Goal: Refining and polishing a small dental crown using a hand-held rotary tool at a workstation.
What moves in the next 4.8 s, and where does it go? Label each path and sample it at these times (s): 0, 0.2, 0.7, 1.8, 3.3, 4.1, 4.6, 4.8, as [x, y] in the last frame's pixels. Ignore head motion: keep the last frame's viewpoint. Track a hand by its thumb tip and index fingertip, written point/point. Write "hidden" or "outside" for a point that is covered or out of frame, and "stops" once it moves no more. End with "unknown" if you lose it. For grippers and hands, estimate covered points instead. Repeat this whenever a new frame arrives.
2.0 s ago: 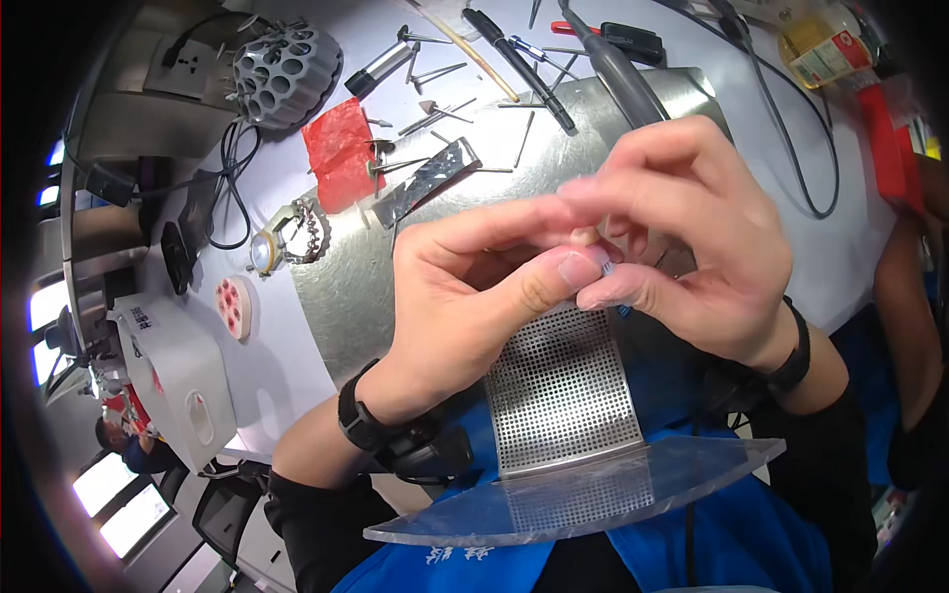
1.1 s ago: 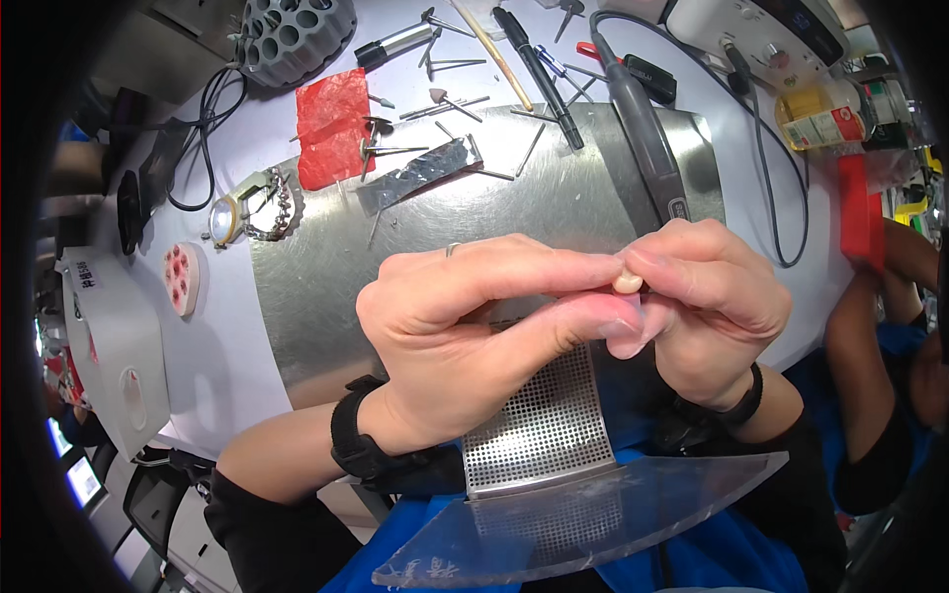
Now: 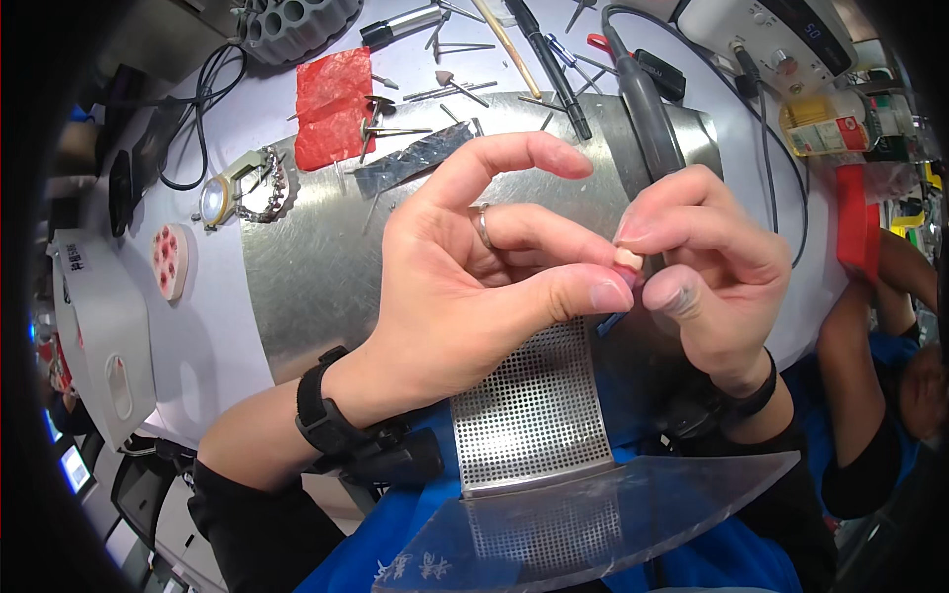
small ivory dental crown: [627, 258] [632, 267] hidden [712, 212] hidden [605, 267] stops
small red and lilac tooth die: [629, 277] [626, 283] [627, 290] [616, 300] hidden [537, 256] stops
dark grey rotary handpiece: [648, 122] [648, 122] [648, 122] [648, 122] [802, 239] [789, 118] [779, 130] [770, 131]
left hand: [610, 288]/[559, 143] [610, 288]/[547, 162] [607, 288]/[524, 186] [601, 318]/[562, 223] [693, 379]/[709, 264] [436, 74]/[429, 57] [375, 64]/[380, 54] [380, 50]/[388, 29]
right hand: [649, 321]/[632, 240] [650, 311]/[616, 246] [656, 273]/[625, 251] [742, 207]/[675, 183] [853, 275]/[790, 165] [839, 129]/[823, 96] [823, 124]/[789, 111] [806, 119]/[772, 110]

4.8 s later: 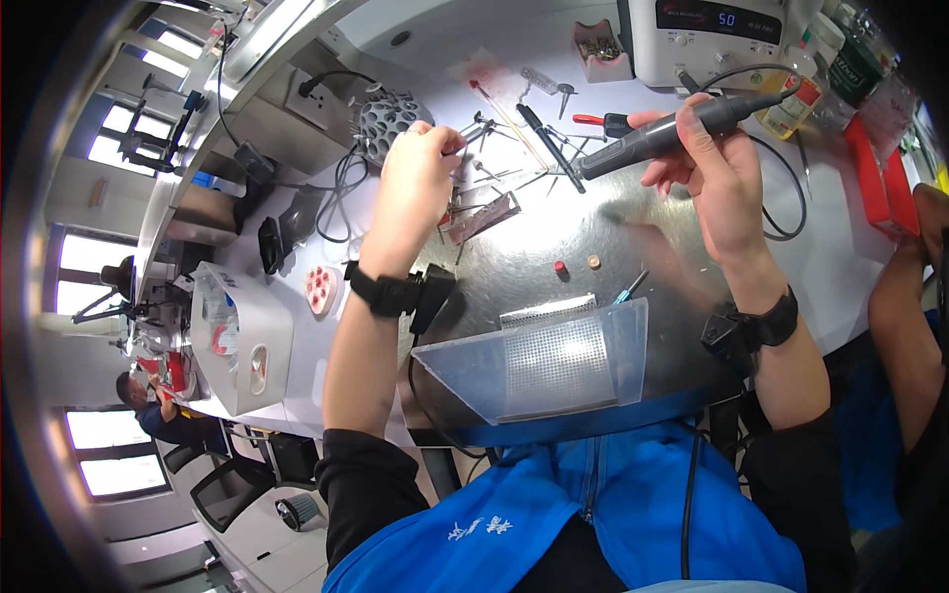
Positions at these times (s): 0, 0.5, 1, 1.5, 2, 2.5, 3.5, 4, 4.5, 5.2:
small ivory dental crown: [593, 262] [593, 262] [593, 262] [593, 262] [593, 262] [576, 273] [541, 295] [551, 323] stops
dark grey rotary handpiece: [667, 135] [670, 138] [662, 129] [660, 127] [646, 133] [702, 173] [696, 189] [587, 262] [590, 242] [608, 267]
thin metal grinding bur: hidden hidden [538, 150] [539, 153] [532, 164] [559, 170] [614, 185] [530, 279] [539, 275] [542, 298]
left hand: [453, 157]/[455, 143] [461, 139]/[459, 112] [514, 166]/[515, 149] [517, 171]/[519, 158] [576, 171]/[570, 126] [661, 236]/[624, 224] [547, 309]/[541, 280] [558, 330]/[546, 305] [551, 328]/[542, 304] [538, 328]/[524, 304]
right hand: [692, 110]/[676, 118] [694, 105]/[675, 112] [727, 105]/[685, 109] [725, 104]/[684, 111] [701, 107]/[672, 118] [695, 165]/[677, 186] [678, 178]/[624, 150] [582, 314]/[568, 291] [584, 282]/[582, 283] [580, 317]/[571, 307]

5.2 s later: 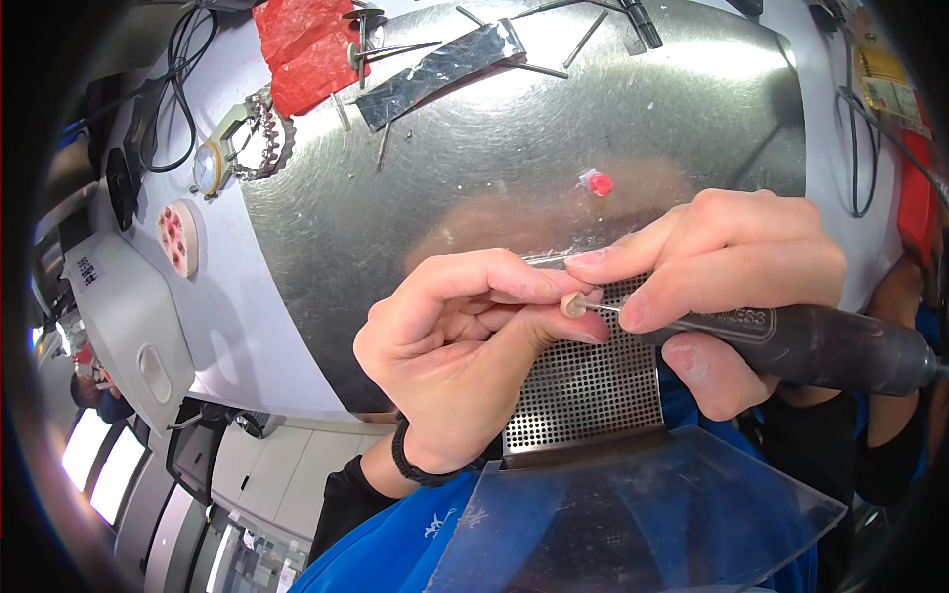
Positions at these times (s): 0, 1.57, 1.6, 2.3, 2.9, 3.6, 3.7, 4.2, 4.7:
dark grey rotary handpiece: [786, 341] [788, 341] [788, 340] [780, 342] [797, 294] [784, 340] [798, 306] [790, 321] [792, 326]
thin metal grinding bur: [598, 307] [597, 311] [598, 310] [595, 309] [617, 262] [595, 310] [623, 279] [606, 294] [605, 296]
left hand: [549, 307]/[528, 270] [539, 306]/[528, 269] [539, 306]/[528, 269] [547, 307]/[525, 276] [547, 298]/[527, 254] [573, 308]/[555, 257] [568, 301]/[542, 237] [560, 295]/[541, 227] [556, 286]/[536, 210]
right hand: [661, 347]/[640, 314] [662, 341]/[645, 321] [662, 341]/[646, 320] [661, 341]/[645, 319] [699, 335]/[665, 261] [674, 391]/[657, 322] [723, 355]/[679, 289] [674, 329]/[648, 298] [669, 324]/[642, 291]

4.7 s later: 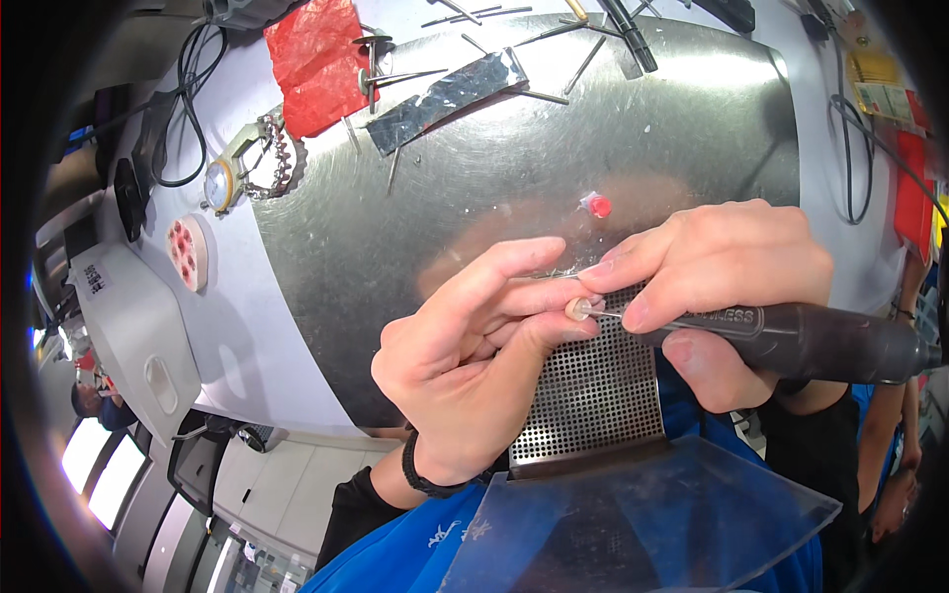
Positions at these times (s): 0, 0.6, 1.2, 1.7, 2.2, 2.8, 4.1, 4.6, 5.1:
small ivory dental crown: [578, 308] [579, 305] [575, 309] [574, 310] [575, 311] [580, 307] [575, 166] [578, 190] [593, 197]
small red and lilac tooth die: [596, 205] [596, 205] [596, 205] [596, 205] [596, 205] [596, 205] [628, 187] [602, 199] [622, 218]
dark grey rotary handpiece: [783, 337] [778, 333] [775, 338] [772, 333] [774, 332] [786, 341] hidden [744, 99] [744, 99]
left hand: [559, 306]/[538, 234] [567, 310]/[500, 204] [568, 311]/[501, 211] [569, 312]/[505, 215] [573, 310]/[522, 220] [554, 296]/[550, 226] [567, 200]/[572, 136] [571, 224]/[582, 178] [577, 223]/[592, 180]
right hand: [666, 339]/[640, 309] [664, 317]/[634, 293] [664, 337]/[644, 308] [664, 337]/[641, 308] [666, 343]/[641, 311] [669, 344]/[647, 311] [636, 191]/[609, 139] [634, 217]/[623, 182] [643, 228]/[654, 159]

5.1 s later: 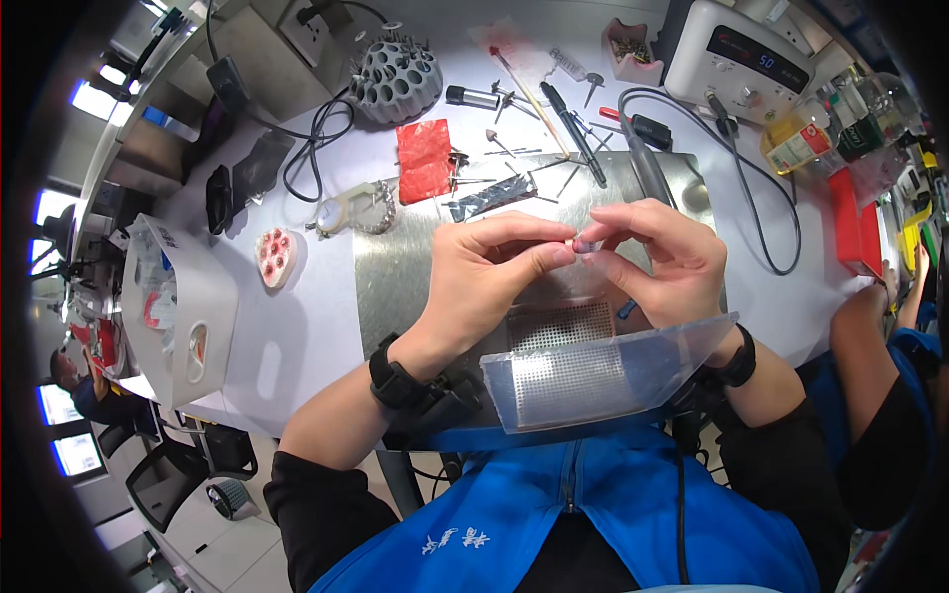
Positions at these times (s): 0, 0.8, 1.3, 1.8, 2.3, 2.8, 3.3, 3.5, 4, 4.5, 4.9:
small ivory dental crown: [571, 243] [572, 264] [572, 279] [577, 276] [582, 273] [581, 281] stops
small red and lilac tooth die: [584, 245] [585, 262] [588, 276] [588, 281] [590, 288] [589, 298] [590, 292] [587, 292] [590, 301] stops
left hand: [563, 258]/[570, 235] [565, 280]/[568, 259] [568, 290]/[571, 260] [571, 287]/[574, 263] [573, 290]/[583, 260] [572, 296]/[570, 250] [569, 286]/[548, 251] [567, 284]/[554, 246] [572, 289]/[567, 239] stops
right hand: [599, 256]/[593, 207] [597, 270]/[600, 240] [598, 277]/[600, 254] [592, 293]/[592, 261] [583, 308]/[577, 258] [576, 324]/[572, 266] [576, 303]/[570, 259] [573, 315]/[567, 261] [569, 317]/[571, 263] [571, 334]/[571, 265] [566, 335]/[565, 266]

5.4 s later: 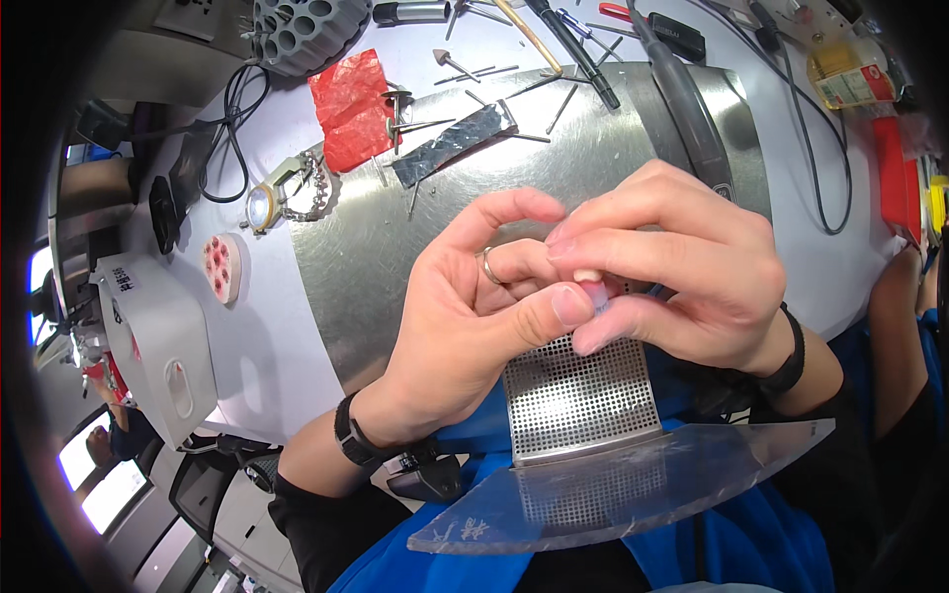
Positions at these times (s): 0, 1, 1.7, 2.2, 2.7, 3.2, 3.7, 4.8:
left hand: [571, 303]/[559, 202] [574, 302]/[536, 212] [422, 237]/[440, 180] [439, 244]/[460, 216] [457, 266]/[461, 236] [472, 268]/[470, 243] [453, 260]/[463, 224] [448, 220]/[450, 184]
right hand: [580, 352]/[572, 252] [578, 341]/[559, 247] [682, 134]/[711, 108] [856, 179]/[854, 155] [882, 233]/[884, 222] [891, 244]/[890, 236] [904, 254]/[905, 241] [912, 204]/[913, 190]

